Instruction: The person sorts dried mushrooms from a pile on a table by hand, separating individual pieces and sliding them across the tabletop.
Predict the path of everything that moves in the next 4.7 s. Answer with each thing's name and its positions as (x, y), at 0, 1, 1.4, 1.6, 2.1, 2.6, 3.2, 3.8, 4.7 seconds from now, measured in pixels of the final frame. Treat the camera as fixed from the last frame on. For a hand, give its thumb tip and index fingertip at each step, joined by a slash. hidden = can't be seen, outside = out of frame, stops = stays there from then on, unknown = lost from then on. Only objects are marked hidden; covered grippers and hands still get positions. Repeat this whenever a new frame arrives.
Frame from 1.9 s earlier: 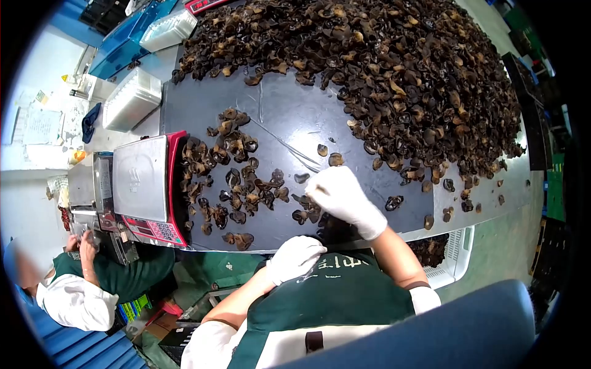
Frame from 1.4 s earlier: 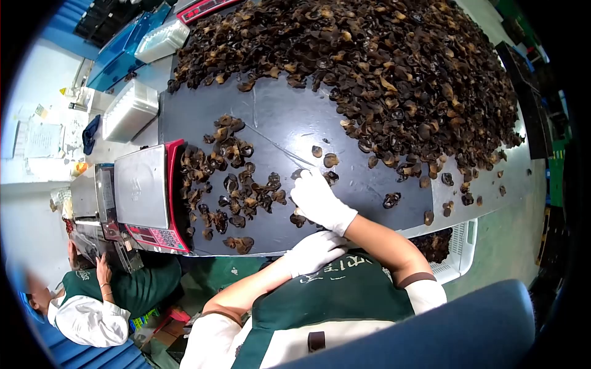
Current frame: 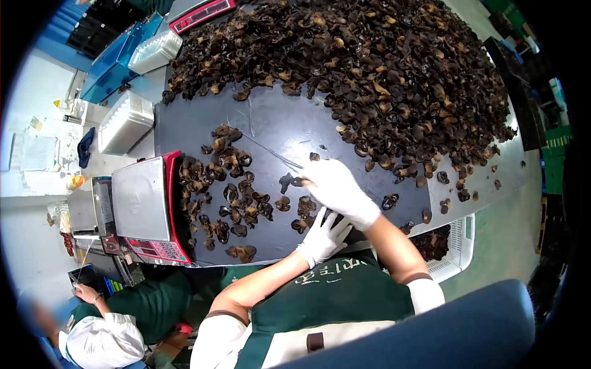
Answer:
small oval dried mushroom: (315, 157) (315, 157) (321, 178) hidden hidden hidden hidden hidden hidden
small heap of dried mushrooms: (220, 191) (221, 189) (224, 191) (224, 189) (212, 194) (205, 188) stops
left hand: (344, 245)/(349, 226) (267, 180)/(264, 175) (349, 211)/(350, 184) (302, 200)/(298, 177) (223, 189)/(217, 173) (267, 208)/(249, 186) (387, 266)/(398, 257) (366, 144)/(371, 128) (314, 198)/(316, 186)
right hand: (307, 183)/(306, 179) (410, 256)/(413, 254) (375, 210)/(380, 192) (386, 212)/(385, 201) (265, 197)/(261, 174) (340, 178)/(357, 153) (423, 211)/(437, 193) (366, 182)/(375, 154) (407, 166)/(413, 149)

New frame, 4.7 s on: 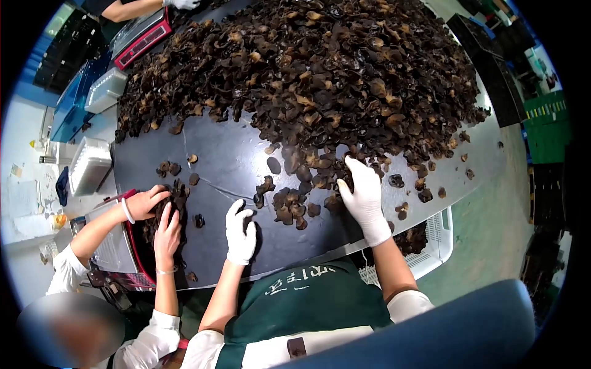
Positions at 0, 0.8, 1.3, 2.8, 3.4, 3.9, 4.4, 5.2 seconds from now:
small heap of dried mushrooms: (166, 212) (166, 212) (166, 212) (166, 212) (166, 212) (164, 224) stops
left hand: (250, 224)/(250, 212) (275, 208)/(274, 195) (243, 184)/(247, 170) (237, 272)/(234, 265) (222, 199)/(217, 183) (208, 221)/(196, 197) (252, 198)/(224, 181) (246, 136)/(242, 127)
right hand: (343, 180)/(347, 161) (285, 239)/(284, 210) (287, 211)/(287, 181) (215, 250)/(201, 217) (283, 206)/(278, 197) (240, 228)/(237, 200) (358, 255)/(374, 236) (337, 227)/(339, 217)

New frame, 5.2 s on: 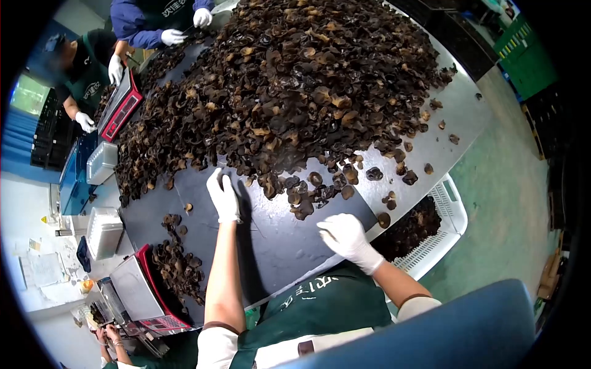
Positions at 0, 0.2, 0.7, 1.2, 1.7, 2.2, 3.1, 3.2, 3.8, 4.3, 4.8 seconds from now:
left hand: (224, 176)/(219, 170) (227, 161)/(214, 157) (300, 207)/(295, 190) (274, 193)/(269, 176) (269, 229)/(258, 210) (243, 241)/(237, 236) (213, 244)/(211, 238) (205, 249)/(201, 241) (199, 271)/(196, 265) (265, 293)/(267, 283) (217, 291)/(204, 288)
right hand: (322, 234)/(321, 225) (299, 217)/(302, 206) (376, 249)/(377, 241) (283, 189)/(277, 162) (301, 235)/(293, 203) (307, 249)/(303, 220) (248, 287)/(236, 270) (246, 273)/(233, 254) (231, 271)/(225, 247) (237, 260)/(223, 250) (232, 287)/(214, 271)

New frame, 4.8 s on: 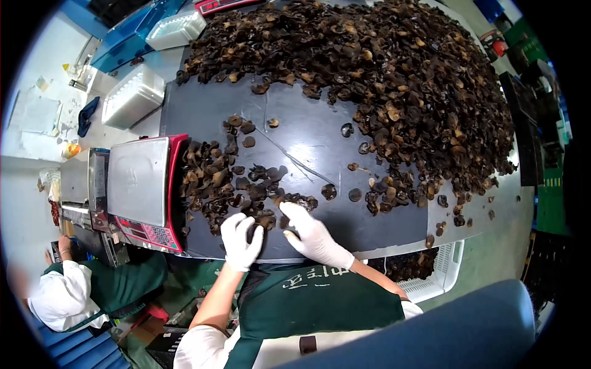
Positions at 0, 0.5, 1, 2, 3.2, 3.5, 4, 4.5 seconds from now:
small heap of dried mushrooms: (209, 181) (209, 181) (213, 179) (243, 171) stops
left hand: (258, 228)/(251, 219) (312, 257)/(323, 246) (266, 180)/(258, 160) (374, 197)/(378, 181) (286, 194)/(291, 172) (368, 184)/(374, 161) (401, 185)/(411, 174) (408, 176)/(407, 169)
right hand: (288, 233)/(283, 205) (290, 202)/(278, 183) (343, 191)/(362, 166) (388, 201)/(396, 187) (374, 206)/(377, 196) (401, 185)/(406, 175) (420, 196)/(427, 182) (460, 208)/(457, 203)

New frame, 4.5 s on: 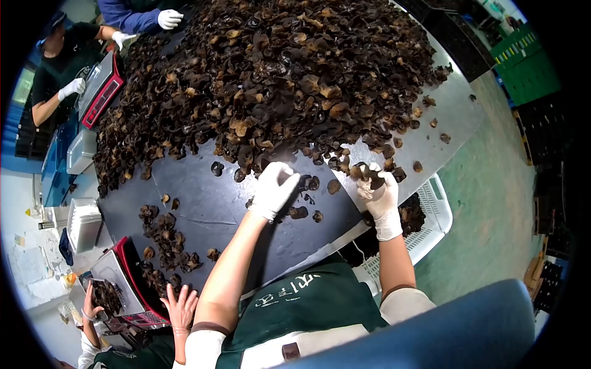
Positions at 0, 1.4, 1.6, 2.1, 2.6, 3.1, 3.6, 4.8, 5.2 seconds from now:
small heap of dried mushrooms: (164, 247) (164, 247) (164, 247) (164, 247) (164, 247) (148, 252) (151, 275) (149, 261) (149, 261)
large pile of dried mushrooms: (286, 85) (286, 85) (286, 85) (286, 85) (286, 85) (286, 85) (286, 85) (238, 59) (242, 54)
left hand: (292, 176)/(289, 169) (259, 222)/(238, 200) (302, 215)/(287, 191) (327, 229)/(322, 198) (249, 247)/(238, 227) (190, 277)/(173, 264) (203, 268)/(199, 264) (154, 120)/(152, 112) (196, 85)/(183, 74)
right hand: (380, 170)/(371, 166) (270, 204)/(270, 198) (336, 224)/(339, 220) (369, 225)/(368, 214) (268, 224)/(259, 219) (166, 197)/(158, 185) (141, 268)/(132, 260) (183, 133)/(182, 133) (214, 109)/(199, 116)

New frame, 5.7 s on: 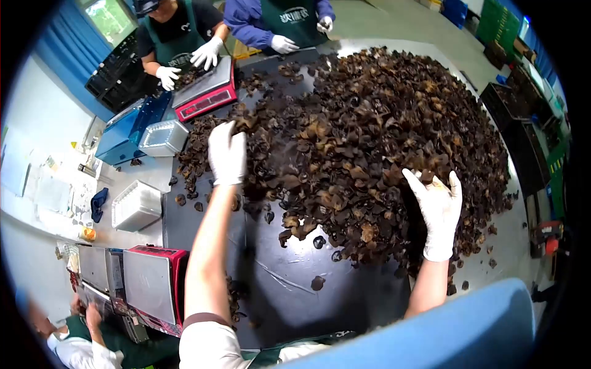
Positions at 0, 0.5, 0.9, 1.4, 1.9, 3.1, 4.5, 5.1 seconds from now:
small heap of dried mushrooms: (231, 297) (231, 297) (231, 297) (231, 297) (231, 297) (231, 297) (231, 297) (198, 314)
large pile of dried mushrooms: (374, 148) (375, 168) (385, 167) (378, 169) stops
left hand: (241, 134)/(232, 123) (264, 202)/(258, 188) (351, 215)/(330, 195) (257, 219)/(252, 207) (316, 272)/(312, 251) (297, 341)/(302, 335) (295, 344)/(297, 340) (247, 288)/(240, 273)
right hand: (451, 174)/(430, 165) (435, 251)/(424, 237) (427, 271)/(417, 259) (389, 277)/(384, 267) (342, 279)/(347, 261) (313, 321)/(322, 291) (277, 310)/(273, 305) (345, 314)/(352, 313)

